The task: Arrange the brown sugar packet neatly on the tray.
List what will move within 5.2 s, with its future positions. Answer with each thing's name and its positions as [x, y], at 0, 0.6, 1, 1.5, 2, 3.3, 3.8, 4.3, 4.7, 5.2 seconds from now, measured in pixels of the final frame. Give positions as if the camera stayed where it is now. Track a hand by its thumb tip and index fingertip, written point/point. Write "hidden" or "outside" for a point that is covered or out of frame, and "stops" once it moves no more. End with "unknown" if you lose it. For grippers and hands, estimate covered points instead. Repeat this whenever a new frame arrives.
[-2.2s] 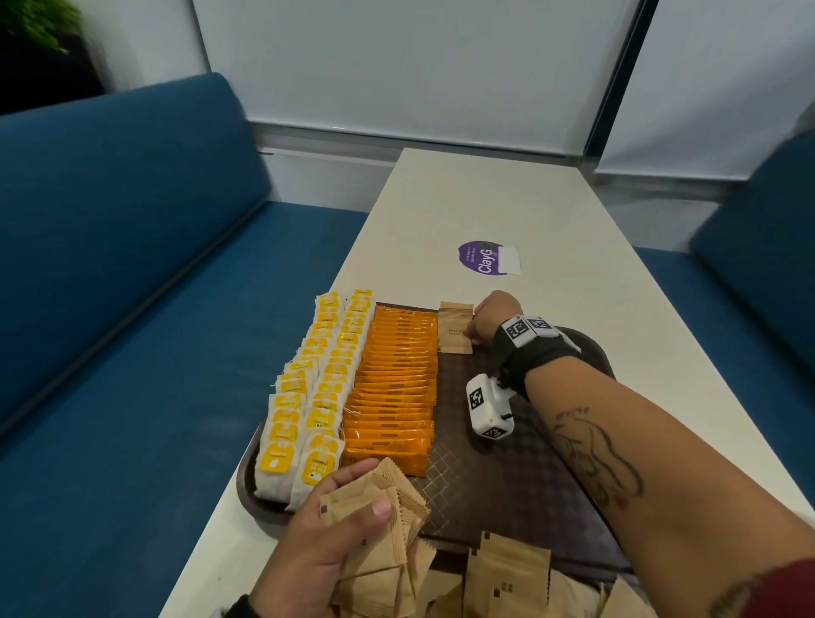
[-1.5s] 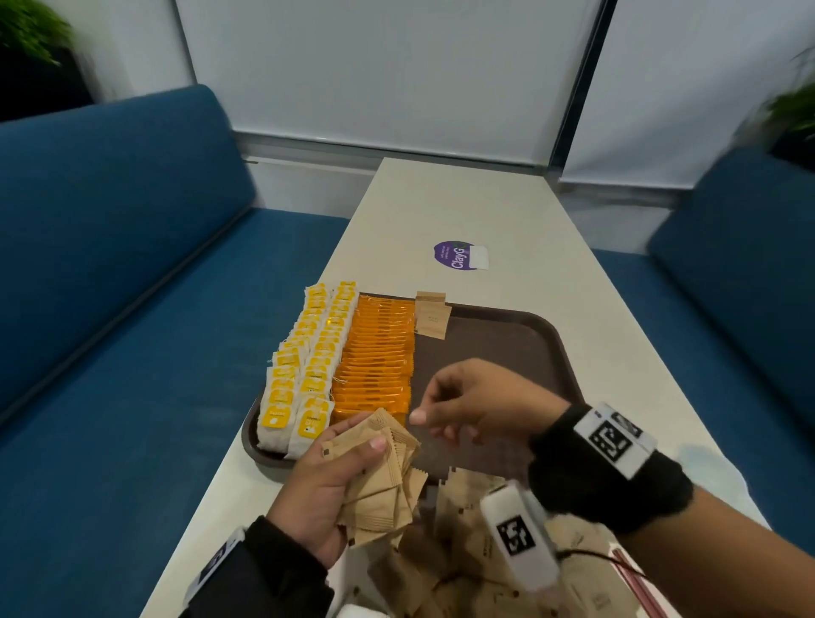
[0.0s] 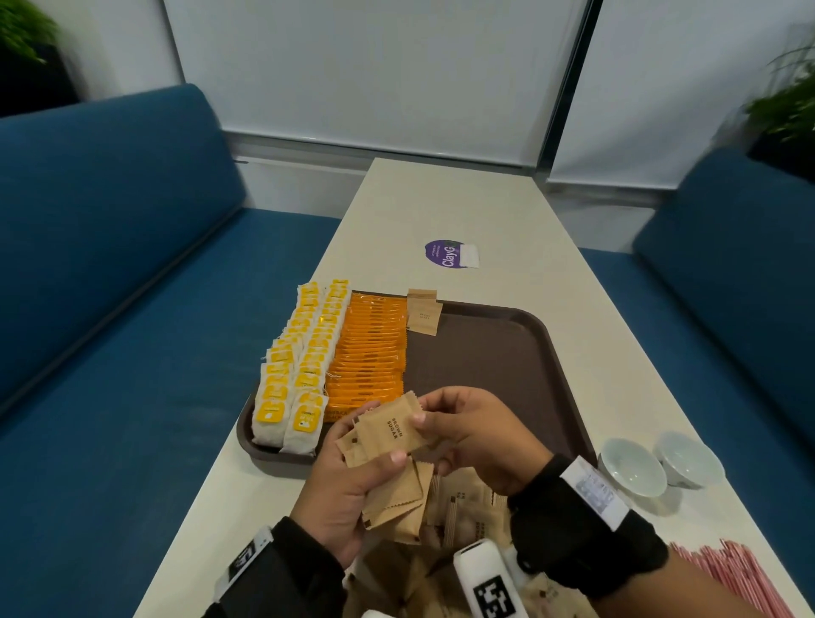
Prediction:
stack of brown sugar packets: [392, 484] [368, 465] [360, 459] [354, 461] [360, 460] [359, 452] [348, 452] [344, 456] [347, 460] [374, 479]
brown sugar packet: [390, 428] [452, 316] [425, 324] [421, 323] [414, 322] [414, 322] hidden hidden hidden hidden
brown sugar packet: hidden hidden hidden hidden hidden [440, 312] [421, 326] stops
left hand: [406, 466]/[386, 402] [390, 457]/[370, 404] [384, 481]/[374, 411] [376, 475]/[367, 412] [389, 446]/[360, 399] [368, 438]/[361, 405] [357, 436]/[349, 404] [357, 454]/[347, 412] [364, 432]/[348, 406] [335, 409]/[358, 397]
right hand: [408, 418]/[407, 416] [453, 312]/[454, 311] [427, 317]/[443, 316] [430, 317]/[440, 299] [399, 336]/[411, 334] [454, 328]/[459, 318] [428, 321]/[432, 325] [434, 325]/[441, 324] [430, 318]/[447, 320] [370, 481]/[397, 456]

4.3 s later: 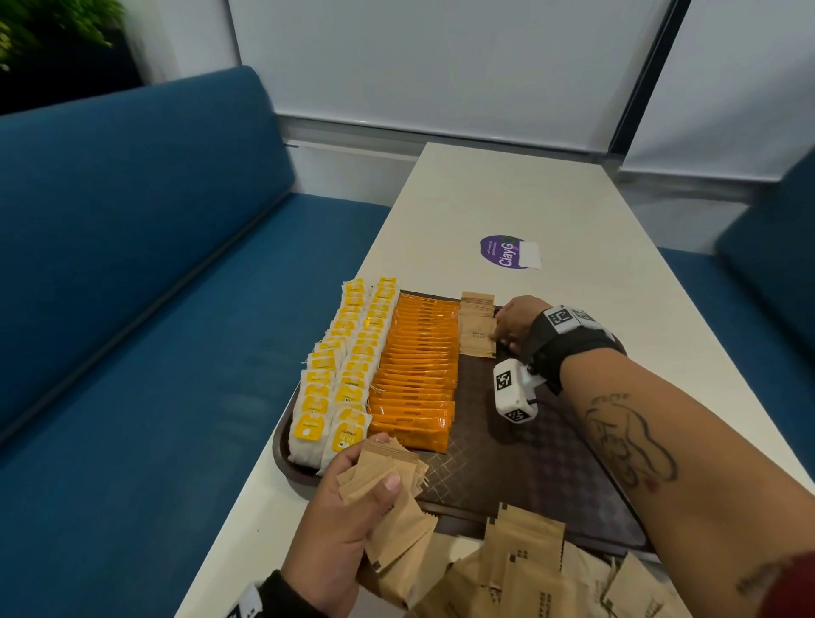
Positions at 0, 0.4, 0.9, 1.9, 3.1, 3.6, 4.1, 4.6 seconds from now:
stack of brown sugar packets: [388, 499] [391, 501] [421, 526] [400, 491] [426, 524] [422, 530] [411, 491] [395, 499]
brown sugar packet: hidden hidden [423, 500] [480, 341] [475, 349] [475, 349] [475, 349] hidden
brown sugar packet: hidden hidden hidden hidden [429, 485] [430, 475] [496, 343] [474, 350]
brown sugar packet: hidden hidden hidden hidden hidden hidden [422, 442] [407, 452]
left hand: [407, 511]/[392, 438] [414, 473]/[393, 432] [381, 442]/[405, 422] [395, 456]/[390, 427] [437, 493]/[423, 442] [399, 455]/[415, 438] [399, 446]/[405, 419] [388, 456]/[395, 429]
right hand: [489, 335]/[496, 333] [486, 326]/[505, 330] [418, 536]/[451, 507] [493, 348]/[489, 354] [450, 494]/[460, 466] [459, 454]/[472, 455] [514, 318]/[518, 323] [480, 330]/[485, 330]

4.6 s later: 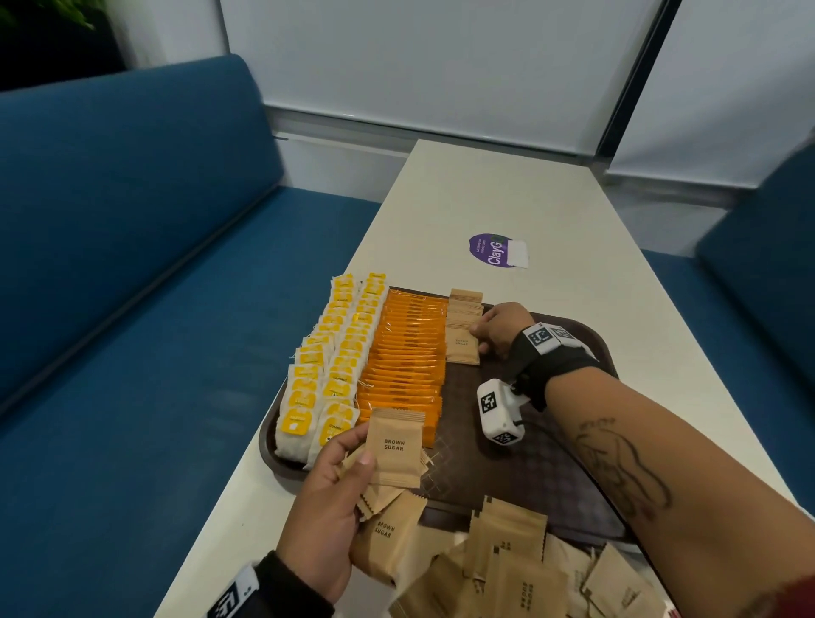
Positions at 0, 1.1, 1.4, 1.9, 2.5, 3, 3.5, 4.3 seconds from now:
stack of brown sugar packets: [382, 493] [410, 517] [402, 497] [395, 488] [411, 507] [397, 519] [389, 499] [392, 479]
brown sugar packet: [395, 446] [467, 406] [479, 356] [463, 355] [464, 365] [464, 365] [464, 365] hidden
brown sugar packet: hidden [418, 490] [407, 475] [401, 469] [420, 485] [445, 524] [491, 357] [463, 363]
brown sugar packet: hidden hidden hidden hidden hidden hidden [388, 491] [391, 474]
left hand: [376, 450]/[383, 424] [397, 469]/[414, 446] [389, 457]/[405, 433] [384, 456]/[395, 426] [410, 486]/[408, 443] [427, 523]/[419, 472] [397, 493]/[395, 449] [396, 473]/[399, 434]
right hand: [468, 327]/[473, 328] [490, 383]/[492, 387] [495, 337]/[494, 339] [471, 340]/[477, 336] [441, 424]/[454, 423] [447, 534]/[449, 498] [503, 366]/[495, 366] [467, 372]/[477, 379]

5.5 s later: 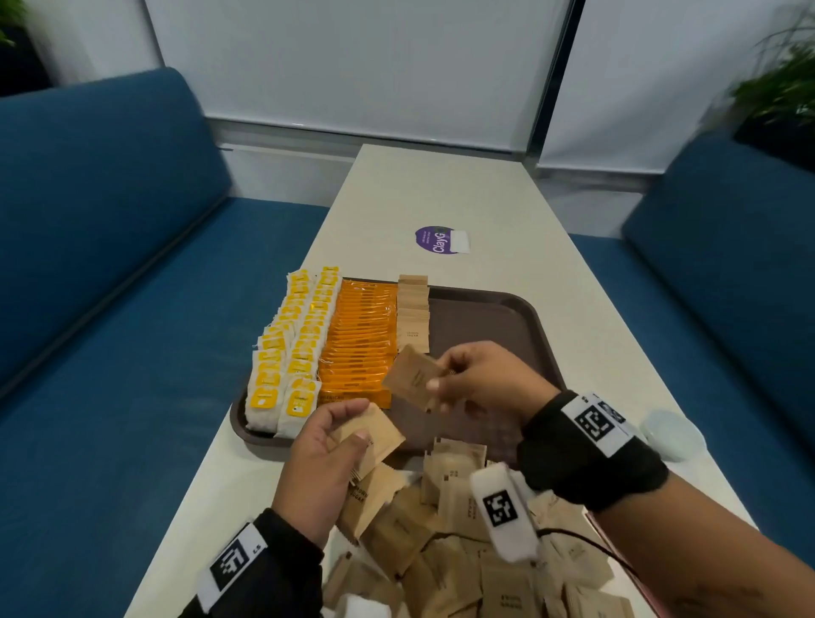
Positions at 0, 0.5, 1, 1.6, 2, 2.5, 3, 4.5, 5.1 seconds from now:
stack of brown sugar packets: [372, 443] [355, 440] [360, 439] [383, 435] hidden hidden hidden hidden hidden
brown sugar packet: [415, 378] [414, 340] [413, 344] [415, 344] [415, 344] hidden hidden hidden hidden
brown sugar packet: [373, 437] [356, 435] [361, 435] [384, 429] [408, 414] [424, 351] [414, 349] hidden hidden
brown sugar packet: hidden hidden hidden [385, 494] [395, 500] [367, 462] [369, 449] [415, 354] [415, 352]
left hand: [364, 432]/[371, 404] [351, 429]/[355, 401] [355, 427]/[357, 400] [383, 431]/[374, 395] [402, 447]/[393, 412] [358, 450]/[357, 404] [357, 440]/[348, 397] [344, 454]/[352, 427] [382, 474]/[384, 439]
right hand: [429, 385]/[428, 382] [424, 347]/[421, 348] [409, 345]/[427, 358] [410, 365]/[426, 373] [418, 436]/[418, 425] [431, 346]/[436, 349] [417, 346]/[426, 353] [420, 350]/[426, 347] [448, 349]/[461, 347]

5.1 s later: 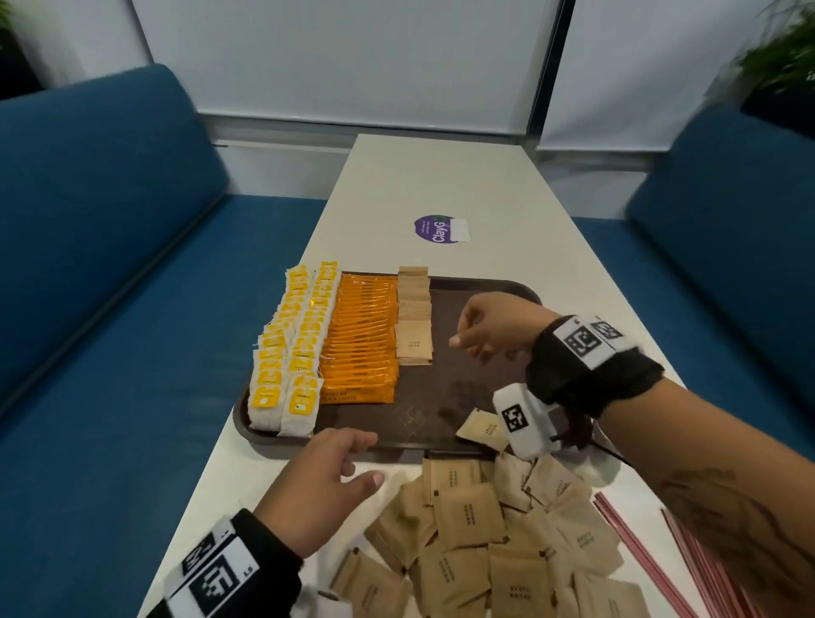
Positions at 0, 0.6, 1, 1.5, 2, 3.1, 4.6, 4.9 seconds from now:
brown sugar packet: [483, 429] [490, 458] hidden hidden hidden hidden hidden hidden
handful of brown sugar packets: [439, 529] [444, 544] [442, 565] [432, 568] [434, 551] [396, 529] [386, 454] [365, 446]
brown sugar packet: hidden hidden hidden hidden hidden hidden [402, 401] [443, 317]
brown sugar packet: hidden hidden hidden hidden hidden hidden [407, 483] [384, 469]
left hand: [385, 467]/[386, 432] outside/[419, 463] outside/[413, 475] [430, 580]/[414, 491] [435, 556]/[417, 479] [419, 528]/[415, 477] [416, 469]/[393, 413] [384, 462]/[373, 410]
right hand: [447, 340]/[460, 337] [493, 462]/[479, 432] [465, 561]/[445, 513] [459, 596]/[422, 509] [455, 577]/[421, 495] [456, 518]/[456, 454] [413, 397]/[412, 388] [445, 323]/[450, 308]

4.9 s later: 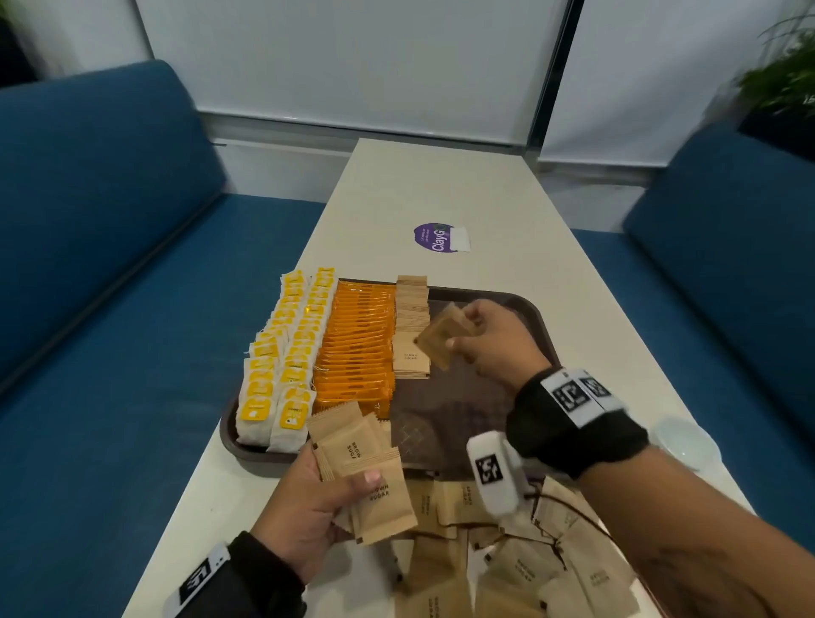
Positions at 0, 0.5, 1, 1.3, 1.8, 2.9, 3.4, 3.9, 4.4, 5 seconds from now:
handful of brown sugar packets: [359, 469] [349, 479] [358, 466] [362, 455] [344, 463] [354, 466] [365, 460] [359, 472] [342, 468] [354, 469]
brown sugar packet: [446, 335] [414, 361] [409, 368] [409, 368] [409, 368] hidden hidden hidden hidden hidden
brown sugar packet: [379, 494] [369, 503] [379, 485] [393, 471] [433, 375] [412, 381] [415, 378] hidden hidden hidden
brown sugar packet: hidden hidden hidden hidden [348, 449] [354, 452] [378, 450] [430, 389] [417, 392] [411, 389]
left hand: [380, 487]/[369, 429] [369, 496]/[360, 436] [378, 476]/[375, 428] [374, 439]/[381, 413] [337, 439]/[350, 426] [347, 441]/[360, 425] [371, 439]/[385, 421] [380, 488]/[373, 442] [364, 479]/[352, 435] [375, 481]/[366, 437]
right hand: [447, 339]/[452, 323] [411, 366]/[423, 342] [394, 341]/[411, 342] [391, 478]/[394, 431] [434, 381]/[444, 364] [419, 373]/[428, 374] [384, 472]/[390, 426] [440, 377]/[445, 380] [423, 386]/[430, 389] [429, 372]/[431, 366]

